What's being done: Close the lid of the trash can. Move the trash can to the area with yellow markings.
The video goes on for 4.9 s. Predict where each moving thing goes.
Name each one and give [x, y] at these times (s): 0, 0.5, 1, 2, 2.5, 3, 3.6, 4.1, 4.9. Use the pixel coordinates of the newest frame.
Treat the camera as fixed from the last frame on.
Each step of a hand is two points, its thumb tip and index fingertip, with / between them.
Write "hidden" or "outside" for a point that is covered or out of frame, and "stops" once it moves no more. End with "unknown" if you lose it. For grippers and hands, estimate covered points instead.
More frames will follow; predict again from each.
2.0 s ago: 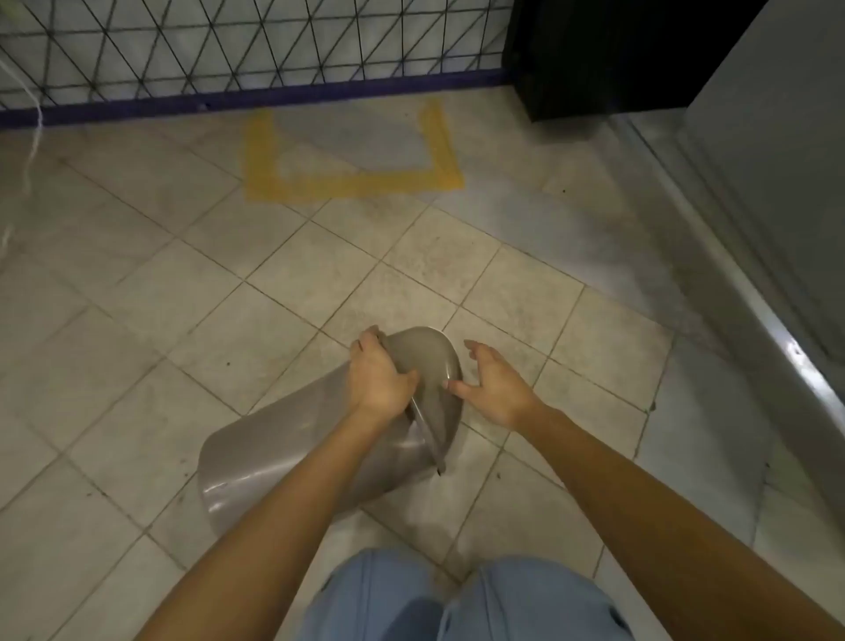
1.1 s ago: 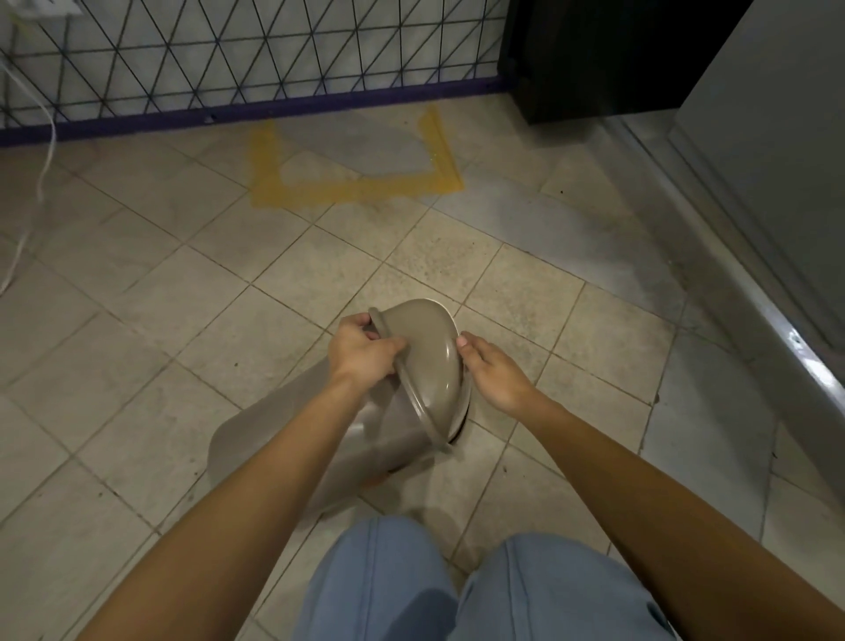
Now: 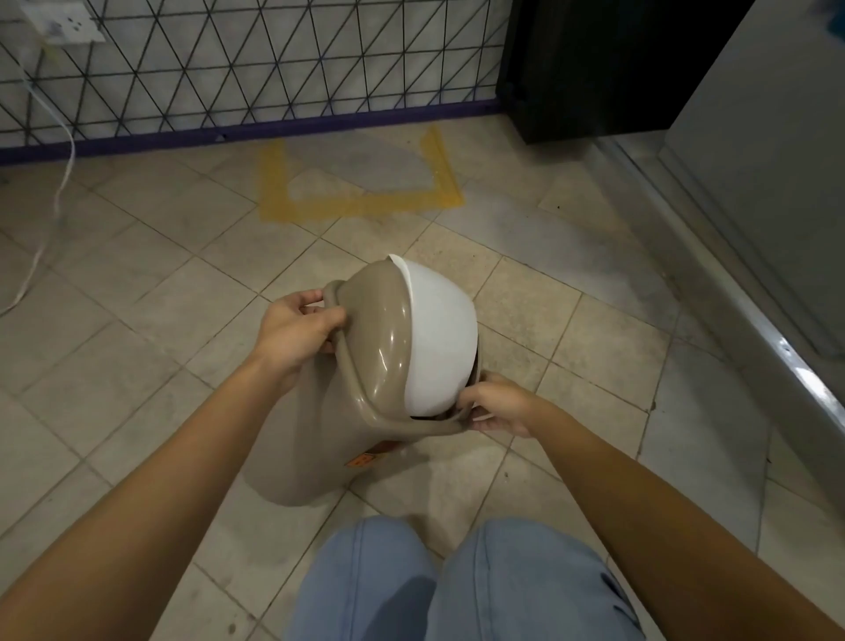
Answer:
beige trash can with white swing lid: [372, 378] [402, 342] [391, 346] [378, 349] [379, 339] [381, 301] [390, 242] [388, 218] [375, 177]
left hand: [343, 315]/[328, 292] [323, 321]/[327, 301] [305, 331]/[297, 309] [305, 351]/[286, 320] [361, 423]/[291, 311] [355, 366]/[309, 296] [369, 302]/[335, 250] [370, 280]/[357, 254] [354, 235]/[351, 224]
right hand: [457, 406]/[454, 387] [467, 371]/[480, 336] [444, 383]/[470, 331] [425, 423]/[453, 297] [421, 408]/[451, 284] [417, 359]/[454, 259] [423, 295]/[453, 207] [423, 268]/[453, 184] [407, 225]/[435, 151]

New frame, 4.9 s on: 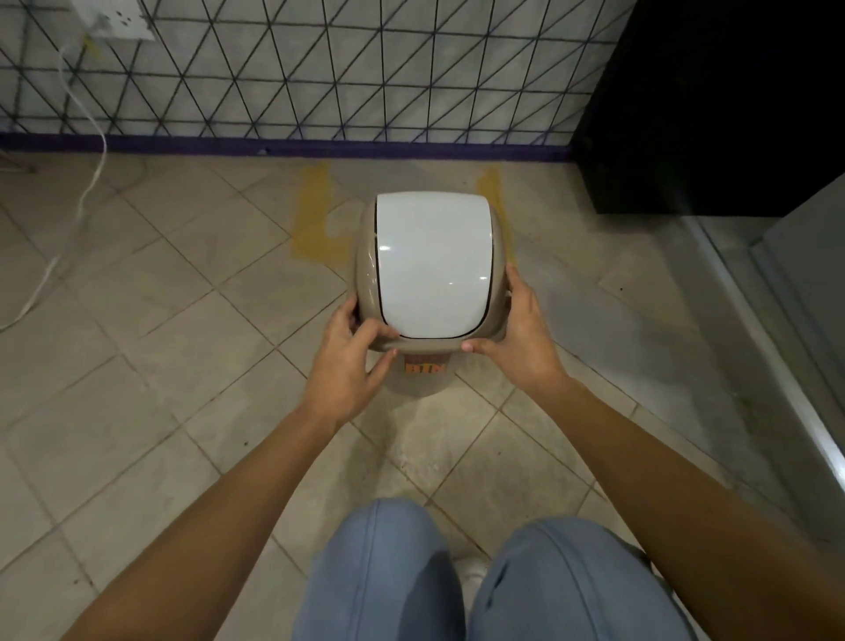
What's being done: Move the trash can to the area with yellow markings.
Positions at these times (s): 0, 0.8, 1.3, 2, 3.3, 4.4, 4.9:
beige trash can with white swing lid: [430, 284] [428, 231] [425, 200] [425, 184] [415, 169] [415, 100] [409, 80]
left hand: [394, 352]/[392, 337] [394, 285]/[395, 274] [395, 247]/[361, 201] [403, 227]/[363, 182] [392, 207]/[358, 169] [393, 136]/[370, 88] [387, 112]/[369, 70]
right hand: [458, 346]/[507, 260] [457, 279]/[488, 212] [449, 248]/[488, 190] [453, 242]/[484, 195] [440, 210]/[473, 180] [439, 143]/[462, 91] [442, 122]/[459, 78]

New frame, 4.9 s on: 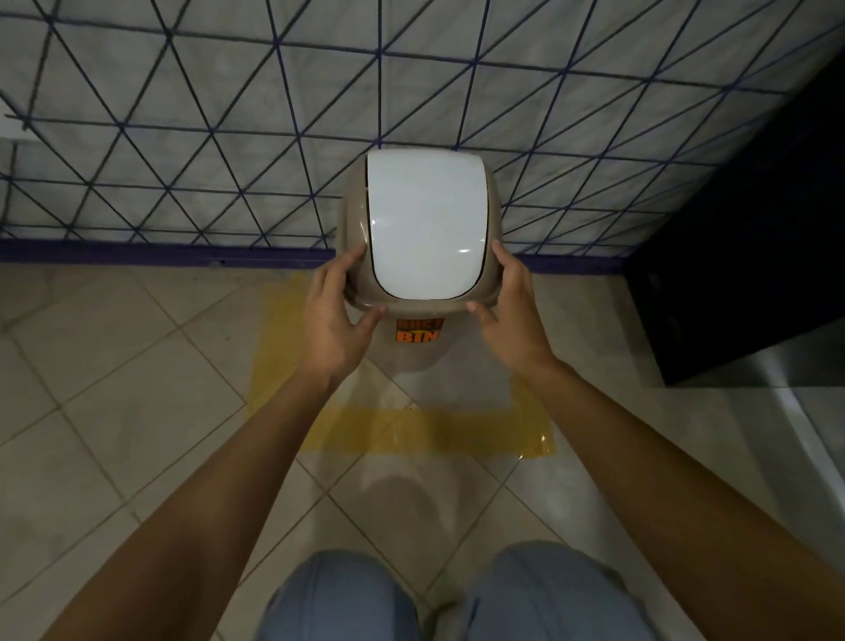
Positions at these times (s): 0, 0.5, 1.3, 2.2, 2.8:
beige trash can with white swing lid: [421, 251] [425, 227] stops
left hand: [384, 305]/[358, 242] [391, 274]/[358, 210] [374, 274]/[346, 230] [383, 273]/[345, 218] [384, 273]/[362, 209]
right hand: [468, 307]/[497, 243] [467, 278]/[499, 218] [461, 276]/[494, 226] [449, 275]/[498, 211] [451, 278]/[495, 200]

